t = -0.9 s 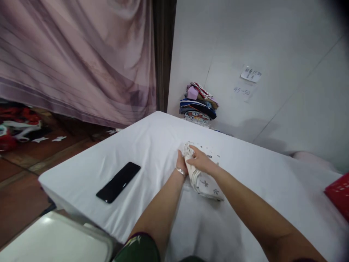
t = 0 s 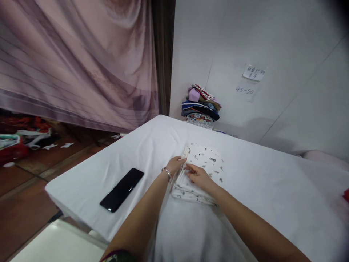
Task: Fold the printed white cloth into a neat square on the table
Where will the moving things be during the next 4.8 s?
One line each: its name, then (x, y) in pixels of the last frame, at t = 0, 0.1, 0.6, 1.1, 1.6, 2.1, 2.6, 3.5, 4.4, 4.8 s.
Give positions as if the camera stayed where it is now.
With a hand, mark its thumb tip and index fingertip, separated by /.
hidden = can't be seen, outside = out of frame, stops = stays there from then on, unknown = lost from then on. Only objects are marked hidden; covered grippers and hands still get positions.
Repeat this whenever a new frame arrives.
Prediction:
white printed cloth: (200, 171) (200, 171) (201, 172) (203, 173) (204, 174) (236, 184) stops
right hand: (187, 175)/(184, 166) (189, 178)/(184, 170) (195, 183)/(189, 177) (193, 178)/(191, 168) (223, 190)/(229, 179) (276, 176)/(275, 170) (268, 227)/(263, 211) (250, 208)/(244, 206) (248, 216)/(241, 210) (253, 218)/(242, 210)

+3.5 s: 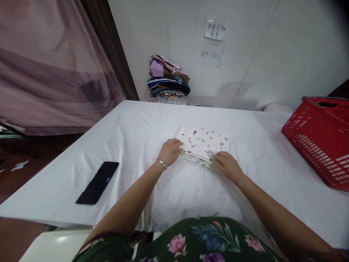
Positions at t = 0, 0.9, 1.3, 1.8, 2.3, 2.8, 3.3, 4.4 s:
left hand: (180, 149)/(182, 145) (180, 153)/(183, 153) (179, 152)/(182, 153) (182, 156)/(184, 151) (183, 153)/(183, 153) (179, 153)/(182, 152) (175, 153)/(179, 153) (181, 147)/(177, 151)
right hand: (215, 160)/(211, 161) (214, 166)/(209, 165) (217, 166)/(211, 164) (217, 170)/(212, 163) (225, 162)/(217, 157) (226, 167)/(218, 162) (224, 172)/(216, 166) (227, 152)/(229, 144)

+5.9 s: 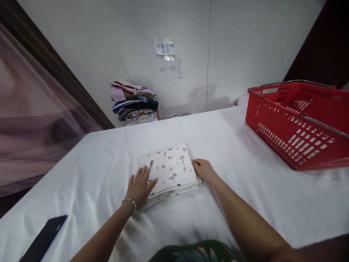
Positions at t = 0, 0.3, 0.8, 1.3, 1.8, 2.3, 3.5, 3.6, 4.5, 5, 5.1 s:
left hand: (152, 181)/(151, 170) (153, 179)/(150, 170) (196, 194)/(197, 177) (190, 178)/(189, 180) (194, 184)/(193, 177) (189, 176)/(188, 177) (186, 175)/(183, 181) (185, 173)/(180, 180) (188, 179)/(189, 175) stops
right hand: (194, 163)/(190, 165) (199, 167)/(198, 170) (199, 175)/(201, 178) (200, 177)/(203, 178) (200, 181)/(203, 182) (200, 182)/(205, 184) (200, 173)/(202, 175) (203, 174)/(207, 176) (198, 182)/(202, 183) (197, 187)/(205, 191) (195, 190)/(204, 194)

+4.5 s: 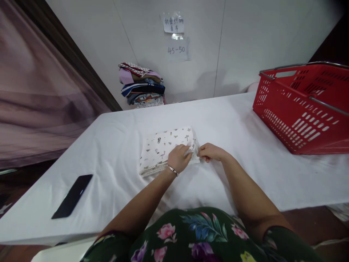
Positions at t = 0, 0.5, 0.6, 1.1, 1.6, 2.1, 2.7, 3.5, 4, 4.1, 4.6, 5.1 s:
left hand: (190, 153)/(191, 149) (189, 151)/(189, 149) (189, 151)/(189, 149) (190, 155)/(191, 151) (193, 158)/(194, 151) (190, 152)/(190, 148) (190, 153)/(190, 148) (190, 152)/(191, 147) (190, 152)/(191, 146) (190, 152)/(191, 146) (193, 157)/(194, 152) (194, 159)/(196, 154)
right hand: (199, 156)/(202, 157) (197, 160)/(204, 164) (196, 162)/(203, 166) (195, 156)/(200, 159) (196, 153)/(201, 156) (199, 153)/(205, 159) (199, 154)/(202, 154) (196, 149)/(199, 154) (197, 151)/(199, 143) (197, 152)/(199, 141) (198, 155)/(201, 140) (195, 149)/(200, 141)

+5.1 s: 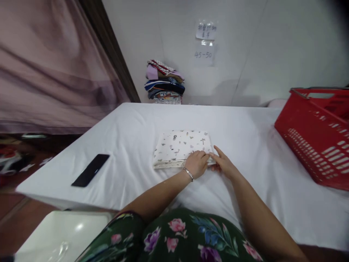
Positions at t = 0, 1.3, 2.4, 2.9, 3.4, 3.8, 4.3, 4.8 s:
white printed cloth: (183, 148) (183, 151) (179, 119) (181, 136) (181, 144) (183, 145) stops
left hand: (206, 163)/(209, 158) (154, 160)/(152, 158) (149, 105)/(151, 106) (160, 140)/(156, 137) (157, 153)/(154, 145) (174, 140)/(170, 131) (176, 136)/(172, 131) (174, 134)/(170, 128)
right hand: (209, 153)/(214, 146) (208, 159)/(213, 150) (206, 108)/(205, 108) (202, 141)/(209, 137) (204, 152)/(211, 146) (193, 137)/(195, 128) (188, 137)/(193, 131) (191, 133)/(195, 128)

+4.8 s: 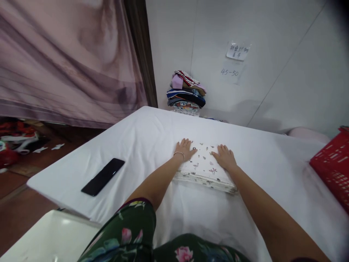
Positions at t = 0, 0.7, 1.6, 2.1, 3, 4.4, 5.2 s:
left hand: (196, 149)/(191, 141) (181, 153)/(177, 146) (177, 167)/(173, 164) (175, 178)/(173, 166) (182, 168)/(179, 156) (196, 157)/(191, 147) (212, 171)/(209, 159)
right hand: (214, 152)/(218, 146) (222, 172)/(223, 163) (233, 183)/(237, 172) (227, 190)/(228, 175) (227, 191)/(225, 177) (237, 165)/(234, 160) (235, 163)/(232, 156)

